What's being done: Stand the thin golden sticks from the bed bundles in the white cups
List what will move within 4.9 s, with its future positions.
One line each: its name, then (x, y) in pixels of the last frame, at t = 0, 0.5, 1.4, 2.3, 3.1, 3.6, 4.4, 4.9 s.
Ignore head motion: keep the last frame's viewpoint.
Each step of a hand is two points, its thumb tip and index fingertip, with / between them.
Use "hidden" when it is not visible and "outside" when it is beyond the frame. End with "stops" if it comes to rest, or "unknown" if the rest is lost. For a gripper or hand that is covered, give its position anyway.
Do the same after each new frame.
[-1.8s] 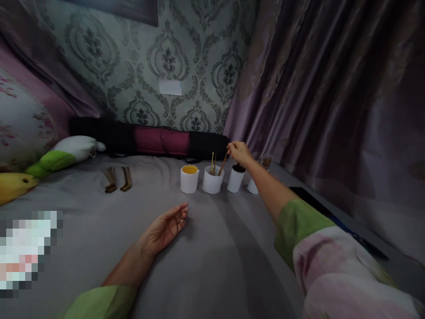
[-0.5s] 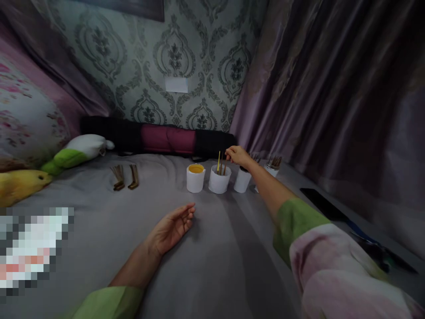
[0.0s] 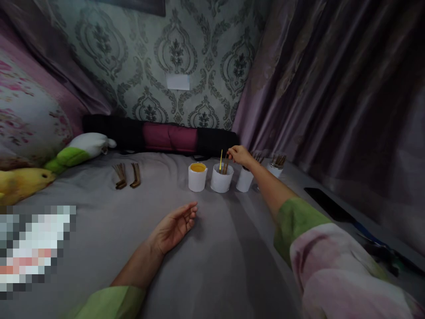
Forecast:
right hand: (229, 150)/(227, 155) (228, 151)/(226, 155) (226, 150)/(225, 156) (226, 151)/(224, 157) (230, 150)/(227, 155) (232, 148)/(229, 153) (217, 166)/(214, 173) (206, 190)/(204, 198)

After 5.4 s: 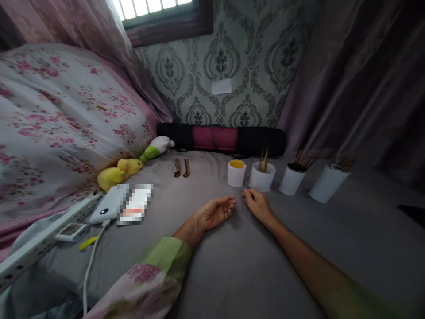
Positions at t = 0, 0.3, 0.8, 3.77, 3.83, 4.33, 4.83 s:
left hand: (229, 199)/(234, 197) (231, 199)/(235, 198) (218, 187)/(219, 186) (187, 174)/(187, 172) (187, 174)/(187, 171) unknown

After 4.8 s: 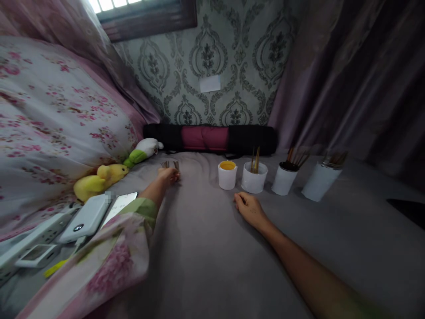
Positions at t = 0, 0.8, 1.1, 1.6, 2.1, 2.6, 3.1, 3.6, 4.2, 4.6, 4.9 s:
thin golden stick: (176, 169) (177, 170) (179, 173) (190, 178) (202, 184) (209, 190) (211, 186) (216, 178) (232, 182) (241, 191) (242, 189)
left hand: (179, 167)/(178, 169) (184, 178)/(183, 175) (186, 181)/(186, 177) (196, 185)/(197, 183) (209, 192)/(210, 190) (219, 200)/(221, 197) (222, 202)/(224, 198) (221, 206)/(225, 200) (224, 212)/(231, 206) stops

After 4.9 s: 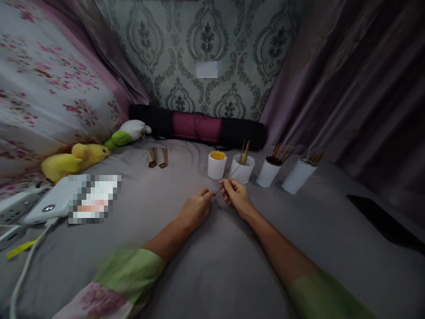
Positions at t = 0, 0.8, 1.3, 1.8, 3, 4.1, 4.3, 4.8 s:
thin golden stick: (230, 177) (231, 178) (232, 179) (232, 176) (233, 179) (246, 166) (254, 153) (257, 142)
left hand: (210, 200)/(219, 195) (212, 199)/(219, 196) (216, 203)/(220, 195) (219, 201)/(221, 197) (218, 201)/(220, 197) (216, 196)/(220, 193) (215, 195)/(219, 192) (214, 192)/(218, 190)
right hand: (225, 180)/(220, 184) (226, 181)/(221, 185) (228, 180)/(225, 184) (229, 180)/(225, 185) (251, 153)/(246, 159) (264, 136)/(261, 143) (275, 125)/(271, 133) (275, 116)/(270, 123)

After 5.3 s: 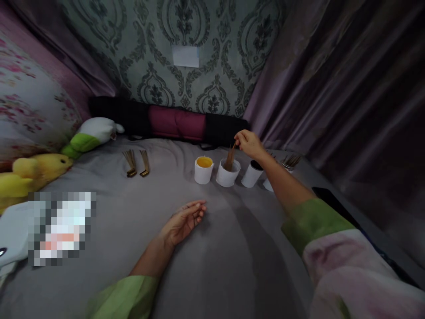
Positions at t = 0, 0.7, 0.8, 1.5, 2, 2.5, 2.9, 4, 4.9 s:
left hand: (201, 206)/(205, 202) (201, 206)/(205, 202) (201, 205)/(205, 201) (201, 205)/(205, 201) (201, 205)/(205, 201) (201, 205)/(204, 201) (199, 204)/(202, 201) (198, 205)/(200, 203) (192, 195)/(193, 194)
right hand: (238, 134)/(234, 139) (231, 142)/(227, 147) (231, 142)/(227, 147) (231, 143)/(228, 145) (233, 143)/(230, 144) (233, 143)/(230, 142) (229, 143)/(225, 144) (205, 178)/(201, 184) (207, 187)/(204, 195)

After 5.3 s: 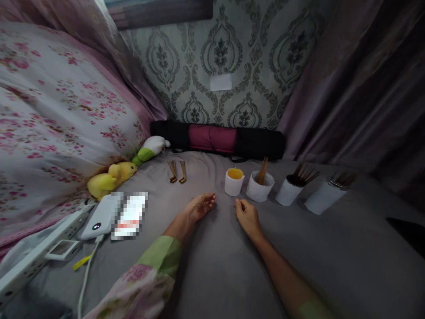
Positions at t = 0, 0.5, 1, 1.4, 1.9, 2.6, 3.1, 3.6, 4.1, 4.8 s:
left hand: (215, 195)/(215, 194) (201, 185)/(202, 186) (188, 181)/(188, 182) (185, 180)/(185, 180) stops

